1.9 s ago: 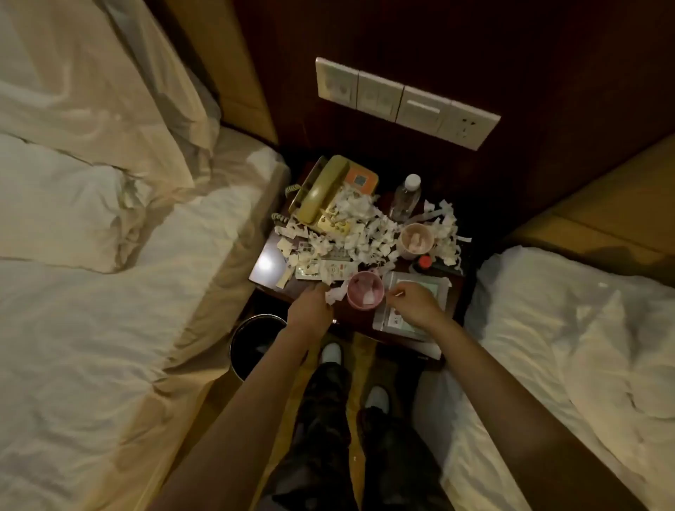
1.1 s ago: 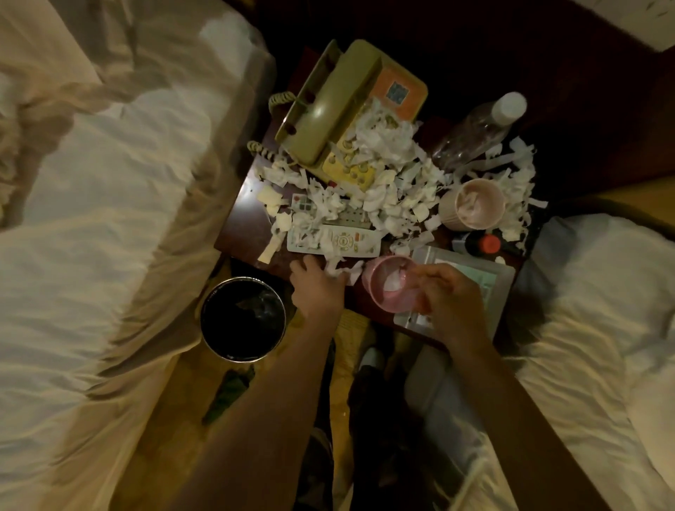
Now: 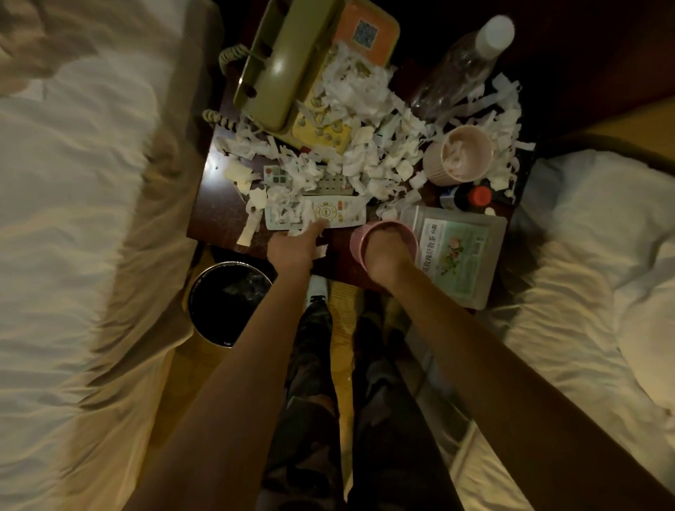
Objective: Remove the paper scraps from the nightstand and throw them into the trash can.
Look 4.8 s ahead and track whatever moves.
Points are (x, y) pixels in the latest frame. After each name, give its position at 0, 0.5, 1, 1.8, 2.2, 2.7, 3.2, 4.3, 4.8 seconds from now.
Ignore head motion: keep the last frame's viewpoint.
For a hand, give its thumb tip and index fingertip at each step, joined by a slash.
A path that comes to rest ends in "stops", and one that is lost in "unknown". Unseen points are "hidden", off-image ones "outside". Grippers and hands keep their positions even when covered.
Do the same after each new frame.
handful of white paper scraps: (319, 250) (327, 243) (270, 244) (230, 233) (241, 207) (243, 207) (236, 173) (242, 203) (247, 201)
handful of white paper scraps: (289, 205) (289, 205) (310, 182) (307, 171) (311, 168) (321, 168) (331, 170) (327, 212) (331, 285)
left hand: (325, 216)/(306, 226) (304, 228)/(312, 239) (236, 234)/(231, 234) (235, 230)/(239, 238) (242, 200)/(236, 198) (250, 206)/(245, 209) (240, 178)/(228, 166) (251, 199)/(239, 201) (254, 197)/(248, 196)
right hand: (369, 253)/(369, 240) (370, 241)/(368, 240) (331, 196)/(330, 192) (294, 207)/(294, 202) (312, 174)/(317, 163) (313, 178)/(318, 175) (312, 162)/(319, 176) (311, 207)/(317, 206) (337, 271)/(340, 251)

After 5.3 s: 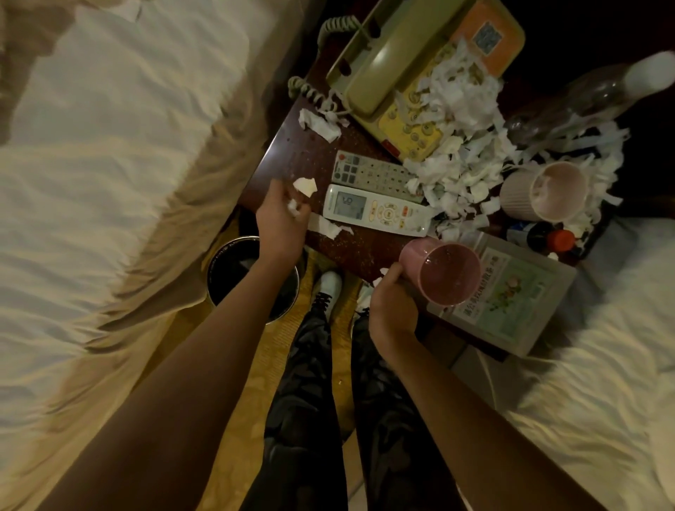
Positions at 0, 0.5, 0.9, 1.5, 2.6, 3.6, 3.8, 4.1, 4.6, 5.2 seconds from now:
handful of white paper scraps: (294, 208) (293, 189) (303, 190) (226, 219) (238, 286) hidden hidden hidden hidden hidden
handful of white paper scraps: (370, 292) (361, 264) (340, 250) (312, 252) (262, 285) hidden hidden hidden hidden hidden
small torn paper scraps: (320, 124) (320, 124) (320, 124) (320, 124) (320, 124) (320, 124) (327, 112) (329, 125) (341, 134) (327, 126)
large clump of white paper scraps: (461, 95) (461, 95) (461, 95) (461, 95) (461, 95) (461, 95) (461, 95) (461, 95) (455, 92) (435, 141)
left hand: (302, 205)/(295, 200) (296, 189)/(289, 174) (304, 194)/(294, 181) (238, 212)/(232, 216) (236, 278)/(237, 282) (317, 144)/(302, 116) (337, 116)/(320, 88) (326, 119)/(315, 98) (328, 124)/(324, 122) (310, 136)/(303, 127)
right hand: (387, 278)/(395, 264) (357, 257)/(362, 265) (330, 233)/(355, 230) (312, 249)/(318, 252) (257, 284)/(269, 281) (368, 199)/(352, 202) (379, 191)/(363, 192) (380, 181)/(366, 180) (436, 108)/(457, 92) (454, 120)/(455, 103)

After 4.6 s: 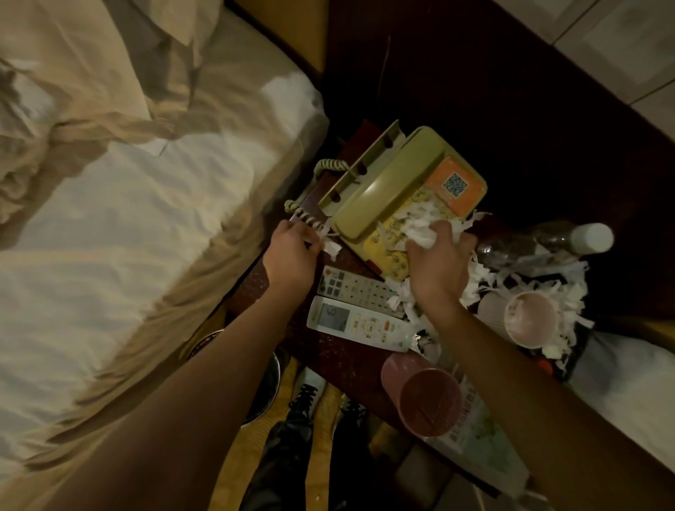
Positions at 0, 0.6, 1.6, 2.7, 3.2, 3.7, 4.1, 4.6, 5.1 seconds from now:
small torn paper scraps: (329, 248) (317, 242) hidden hidden hidden hidden hidden hidden hidden
large clump of white paper scraps: (430, 223) (413, 264) (435, 296) (442, 327) (303, 318) (210, 366) (222, 375) (238, 376) (227, 376)
left hand: (317, 241)/(314, 239) (300, 252)/(294, 246) (352, 278)/(357, 279) (381, 280)/(393, 300) (297, 330)/(300, 322) (165, 386)/(183, 385) (178, 377)/(196, 380) (203, 382)/(207, 387) (197, 386)/(201, 386)
right hand: (413, 239)/(431, 226) (429, 253)/(430, 236) (462, 276)/(474, 276) (467, 303)/(459, 319) (320, 340)/(296, 323) (228, 385)/(219, 390) (276, 335)/(274, 312) (237, 384)/(226, 384) (244, 390)/(234, 368)

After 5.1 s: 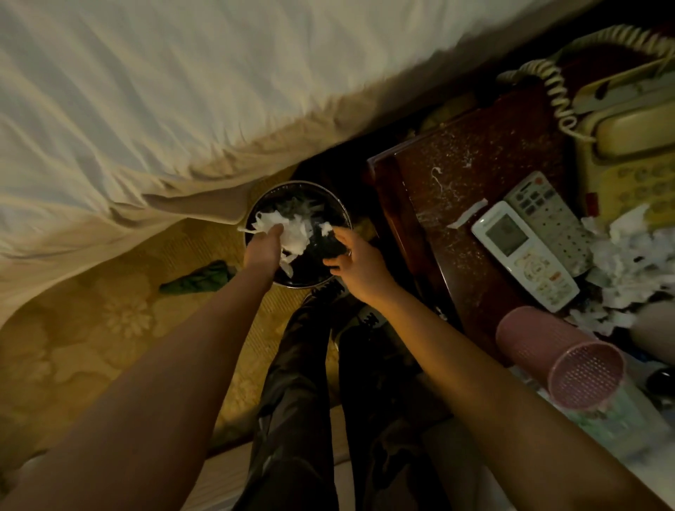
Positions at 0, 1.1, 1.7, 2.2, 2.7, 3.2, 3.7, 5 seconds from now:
pink plastic cup: (562, 358) (562, 358) (562, 358) (562, 358) (562, 358) (562, 358) (562, 358) (561, 212)
large clump of white paper scraps: (287, 234) (301, 220) stops
thin white paper strip: (468, 214) (333, 241) hidden hidden hidden hidden hidden hidden
left hand: (279, 226)/(274, 229) (277, 258)/(284, 259) (308, 243)/(314, 246) (307, 245)/(315, 245) (243, 262)/(256, 261) (314, 226)/(322, 228) (555, 287)/(560, 283) (536, 225)/(533, 178)
right hand: (339, 257)/(332, 230) (338, 240)/(337, 246) (450, 200)/(457, 184) (372, 214)/(366, 213) (302, 266)/(308, 241) (408, 278)/(395, 278) outside (627, 318)/(629, 317)

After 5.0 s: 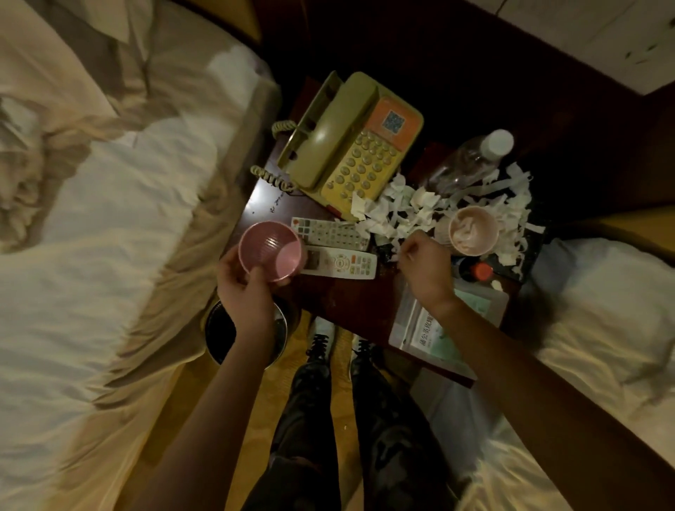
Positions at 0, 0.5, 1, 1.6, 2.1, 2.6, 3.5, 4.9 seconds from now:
pink plastic cup: (272, 252) (249, 237) stops
bunch of torn white paper: (369, 214) (357, 218) (361, 257) (358, 279) (363, 269) (357, 217) (383, 204) (389, 230)
wad of white paper scraps: (411, 208) (411, 208) (411, 208) (411, 208) (411, 208) (411, 208) (411, 214) (411, 257)
left hand: (257, 271)/(244, 250) (236, 257)/(223, 242) (302, 256)/(308, 252) (335, 256)/(352, 263) (338, 237)/(362, 242) (364, 218)/(355, 208) (373, 199)/(377, 191) (374, 208)/(382, 198)
right hand: (406, 253)/(404, 252) (364, 226)/(366, 221) (374, 268)/(368, 263) (373, 277)/(375, 263) (399, 249)/(385, 243) (383, 229)/(385, 233) (416, 257)/(410, 240) (417, 264)/(413, 251)

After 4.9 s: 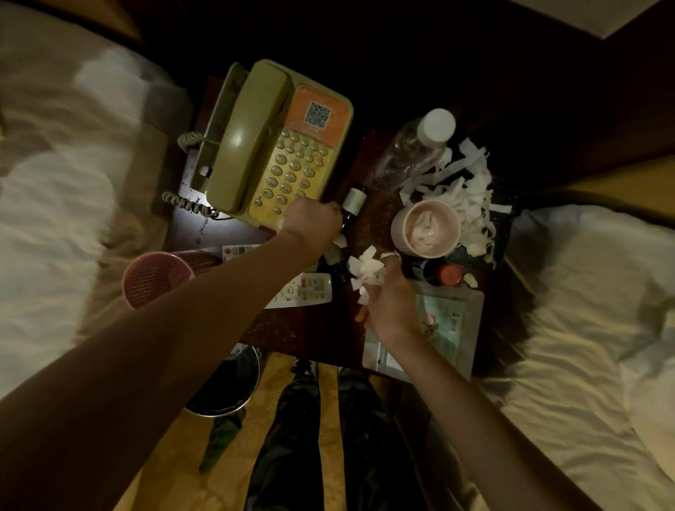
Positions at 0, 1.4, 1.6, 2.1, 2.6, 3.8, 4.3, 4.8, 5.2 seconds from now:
bunch of torn white paper: (339, 241) (372, 257) (371, 250) (383, 242) (384, 235) (186, 374) (175, 405) (190, 384) (190, 384)
wad of white paper scraps: (368, 269) (370, 286) (363, 297) (406, 285) (378, 268) (293, 337) (242, 369) (228, 354) (228, 354)
left hand: (316, 218)/(324, 204) (356, 263)/(354, 244) (363, 255)/(355, 237) (372, 250)/(372, 238) (367, 247)/(363, 243) (209, 369)/(208, 378) (183, 401)/(184, 401) (200, 399)/(193, 387) (195, 420)/(203, 406)
right hand: (375, 276)/(369, 262) (374, 292)/(379, 267) (378, 290)/(374, 286) (406, 290)/(409, 272) (390, 272)/(393, 263) (275, 349)/(275, 347) (222, 385)/(228, 370) (236, 384)/(239, 363) (235, 383)/(233, 392)

